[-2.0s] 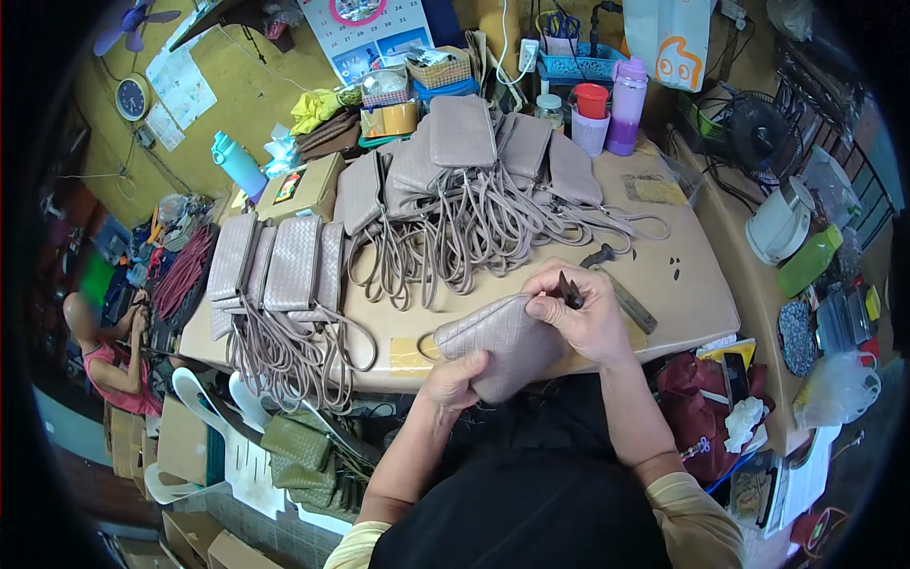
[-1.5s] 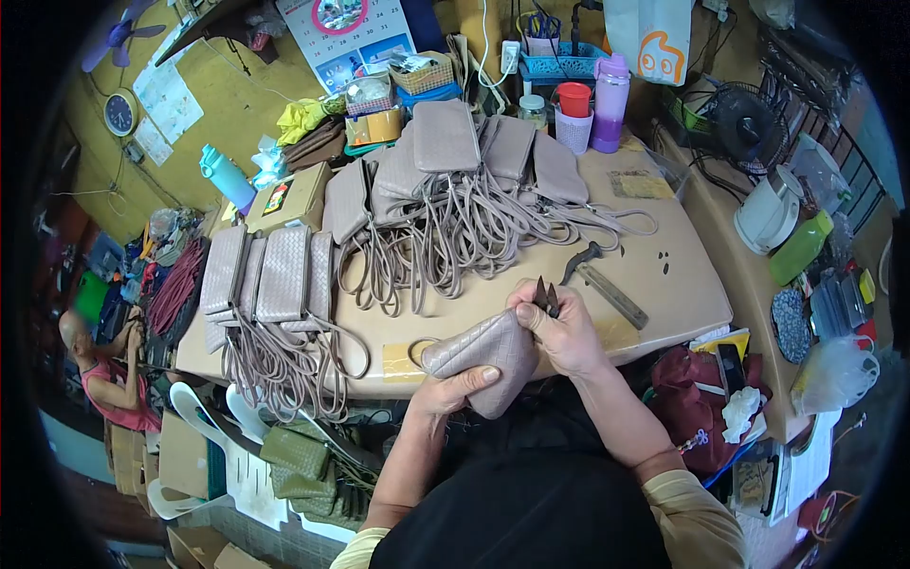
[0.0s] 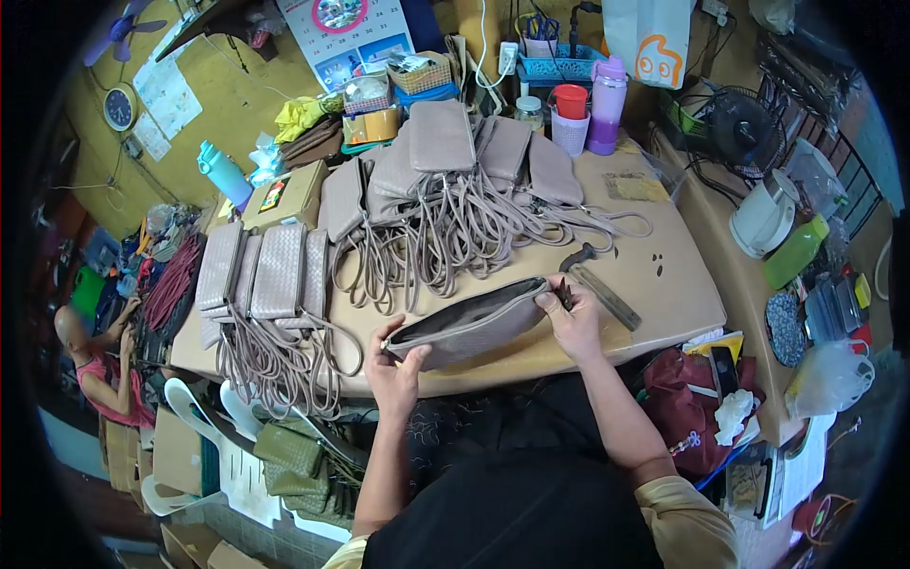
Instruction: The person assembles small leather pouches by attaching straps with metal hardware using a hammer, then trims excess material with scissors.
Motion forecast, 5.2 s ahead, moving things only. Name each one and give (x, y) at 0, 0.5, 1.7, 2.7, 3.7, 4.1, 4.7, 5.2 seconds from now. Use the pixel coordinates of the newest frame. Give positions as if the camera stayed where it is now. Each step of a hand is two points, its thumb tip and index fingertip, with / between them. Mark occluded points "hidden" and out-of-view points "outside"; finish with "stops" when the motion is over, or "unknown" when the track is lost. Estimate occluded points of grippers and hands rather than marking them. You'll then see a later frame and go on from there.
taupe woven leather pouch with wrist strap: (469, 324) (496, 325) (527, 306) (484, 326) (481, 332) (482, 331) (518, 354) (538, 352)
black thread snips: (564, 294) (598, 283) (486, 336) hidden (532, 258) stops
hammer with wooden handle: (601, 290) (601, 290) (601, 290) (601, 290) (568, 297) (583, 311) (550, 293) (516, 267)
left hand: (428, 345)/(400, 319) (435, 336)/(426, 322) (463, 354)/(461, 339) (479, 338)/(470, 304) (530, 398)/(542, 346) (527, 393)/(542, 343) (506, 395)/(516, 364) (515, 385)/(520, 348)
right hand: (537, 293)/(536, 291) (573, 276)/(570, 278) (478, 336)/(484, 327) (515, 269)/(511, 240) (567, 329)/(554, 291) (591, 330)/(574, 291) (560, 320)/(546, 279) (535, 292)/(513, 257)

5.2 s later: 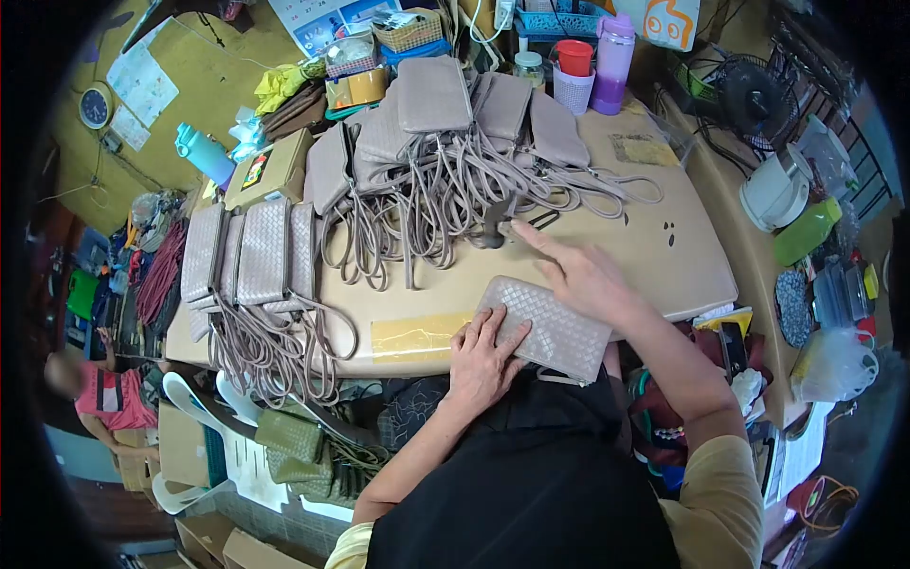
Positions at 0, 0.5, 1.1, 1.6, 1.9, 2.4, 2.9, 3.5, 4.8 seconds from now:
taupe woven leather pouch with wrist strap: (546, 329) (532, 314) (518, 304) (517, 306) (377, 325) (478, 313) (522, 338) (521, 340) (466, 282)
hammer with wooden handle: (523, 239) (541, 229) (636, 241) (628, 298) (647, 266) (583, 313) (563, 276) (551, 269) (596, 260)
left hand: (522, 364)/(526, 324) (506, 344)/(498, 310) (486, 338)/(473, 312) (462, 321)/(447, 307) (362, 339)/(341, 355) (504, 362)/(522, 327) (519, 377)/(548, 342) (512, 376)/(512, 321) (433, 341)/(441, 347)
right hand: (544, 266)/(519, 227) (550, 266)/(528, 227) (631, 272)/(615, 228) (623, 318)/(616, 276) (644, 301)/(654, 248) (593, 323)/(583, 278) (573, 300)/(550, 252) (559, 290)/(535, 259) (549, 276)/(542, 275)

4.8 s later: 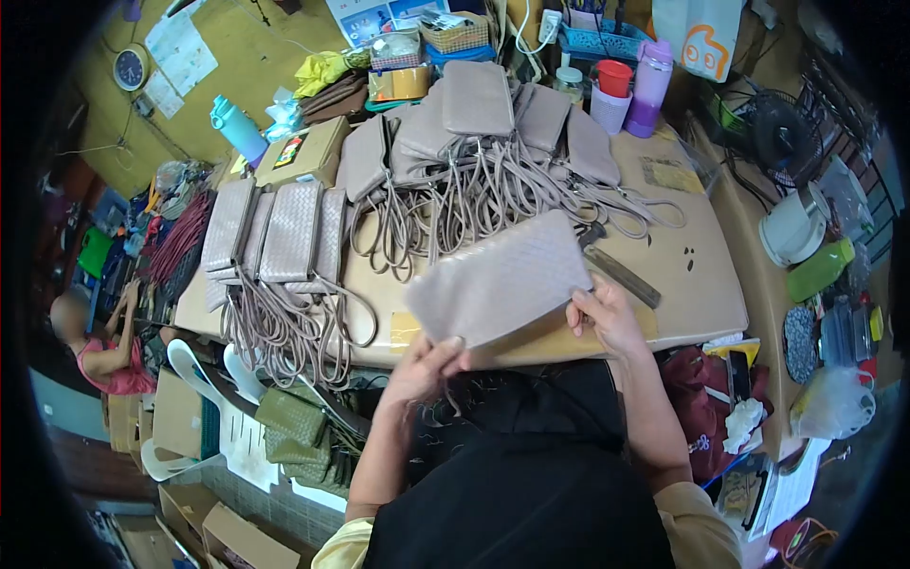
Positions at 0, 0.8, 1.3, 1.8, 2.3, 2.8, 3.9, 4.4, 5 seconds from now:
taupe woven leather pouch with wrist strap: (498, 282) (270, 227) stops
taupe woven leather pouch with wrist strap: (364, 158) (364, 158) (363, 150) (440, 159) (521, 273) (493, 279) (478, 299) (481, 281) (510, 314)
black thread snips: (562, 237) (562, 237) (562, 237) (542, 248) (548, 277) (555, 320) (624, 298) (588, 280) (568, 287)
left hand: (457, 336)/(463, 343) (266, 276)/(215, 273) (373, 186)/(373, 167) (391, 257)/(401, 237) (483, 348)/(487, 322) (495, 326)/(497, 294) (505, 319)/(493, 278) (492, 318)/(491, 283) (513, 300)/(514, 259)
right hand: (575, 286)/(568, 284) (613, 280)/(614, 271) (573, 254)/(572, 238) (559, 247)/(550, 238) (562, 323)/(561, 317) (516, 322)/(519, 324) (575, 324)/(575, 321) (540, 289)/(547, 292) (542, 291)/(542, 268)

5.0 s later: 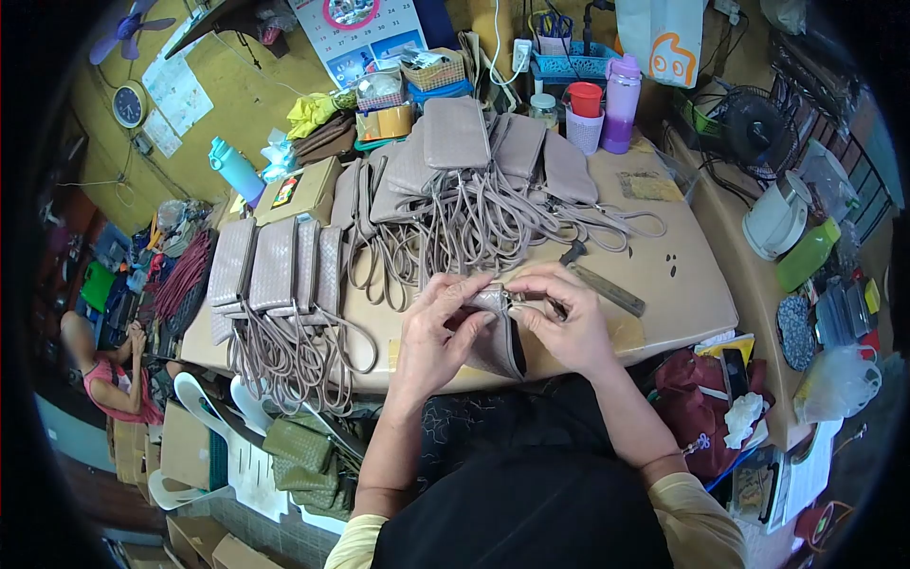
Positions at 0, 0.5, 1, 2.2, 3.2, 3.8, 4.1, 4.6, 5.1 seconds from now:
taupe woven leather pouch with wrist strap: (491, 330) (468, 358) (469, 365) (453, 344) (469, 334) (490, 361) (487, 360) (461, 294) (475, 299)
black thread snips: (540, 300) (530, 303) (541, 313) (527, 322) (523, 322) (535, 297) (525, 278) (527, 282) (519, 291)
left hand: (492, 316)/(489, 279) (499, 305)/(503, 291) (512, 313)/(511, 307) (529, 348)/(504, 319) (483, 338)/(492, 325) (477, 333)/(484, 314) (490, 321)/(477, 288) (451, 324)/(430, 306) (465, 326)/(452, 276)
right hand: (517, 306)/(515, 286) (517, 305)/(521, 299) (522, 315)/(526, 315) (513, 326)/(515, 322) (511, 330)/(520, 309) (499, 298)/(508, 310) (487, 278)/(500, 289) (484, 299)/(485, 265) (492, 292)/(487, 266)

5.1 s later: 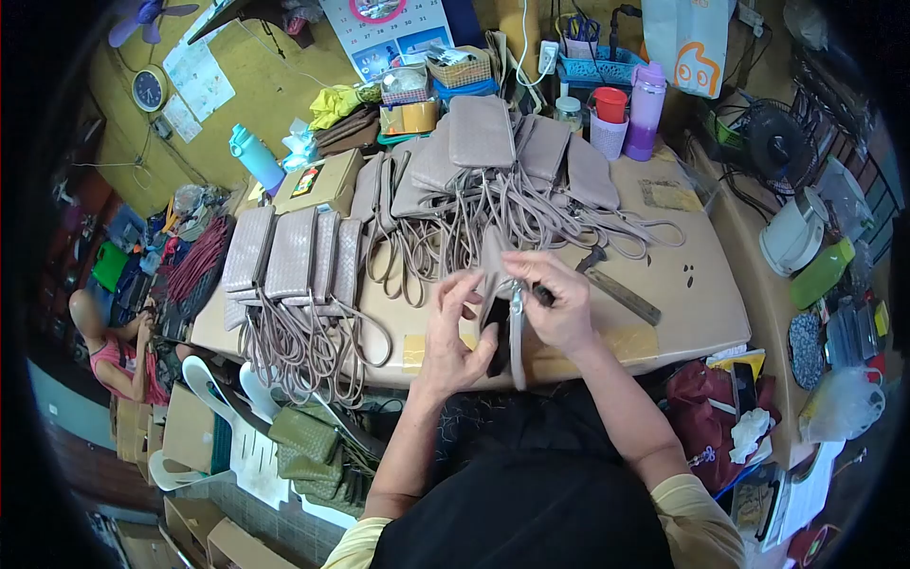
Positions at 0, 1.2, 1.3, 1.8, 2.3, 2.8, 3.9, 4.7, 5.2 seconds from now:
taupe woven leather pouch with wrist strap: (496, 299) (487, 309) (488, 307) (485, 296) (499, 300) (520, 304) (505, 384) stops
black thread snips: (540, 293) (519, 297) (520, 289) (510, 312) (521, 312) (518, 322) (559, 304) (542, 296) (545, 288)
left hand: (485, 325)/(475, 275) (477, 318)/(472, 315) (463, 318)/(464, 317) (479, 329)/(472, 326) (484, 335)/(481, 334) (477, 318)/(479, 321) (440, 320)/(465, 328) (476, 310)/(472, 301) (508, 314)/(506, 315)
right hand: (513, 292)/(510, 266) (487, 310)/(493, 290) (502, 304)/(509, 271) (506, 328)/(512, 301) (514, 316)/(520, 301) (519, 334)/(528, 309) (509, 320)/(518, 289) (516, 299)/(513, 312) (516, 291)/(517, 300)

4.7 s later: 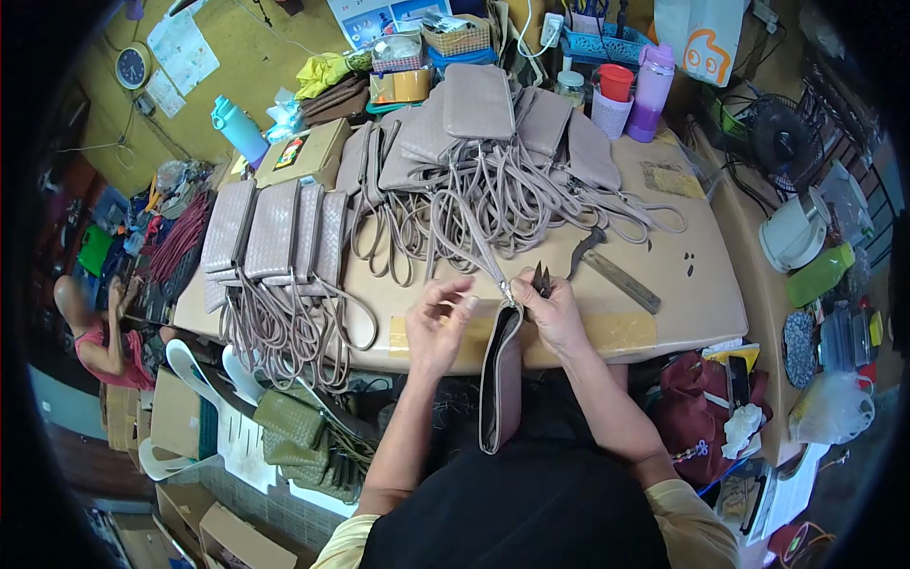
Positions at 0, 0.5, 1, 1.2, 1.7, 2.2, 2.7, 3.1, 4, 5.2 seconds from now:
taupe woven leather pouch with wrist strap: (500, 376) (506, 372) (491, 372) (494, 374) (498, 378) (496, 380) (503, 379) (503, 376) (517, 358) (516, 385)
black thread snips: (542, 280) (545, 271) (540, 268) (537, 270) (539, 277) (519, 298) (511, 299) (542, 281) (541, 293) (546, 311)
left hand: (470, 294)/(465, 283) (504, 298)/(501, 300) (494, 298)/(495, 291) (506, 305)/(493, 279) (506, 300)/(499, 291) (493, 294)/(489, 298) (496, 299)/(487, 303) (490, 300)/(487, 303) (504, 285)/(507, 279) (496, 339)/(497, 323)
right hand: (513, 283)/(510, 296) (514, 274)/(514, 283) (517, 268)/(505, 277) (512, 271)/(503, 275) (508, 284)/(511, 274) (528, 313)/(533, 291) (523, 312)/(525, 293) (522, 299)/(539, 280) (527, 293)/(524, 273) (525, 322)/(517, 328)

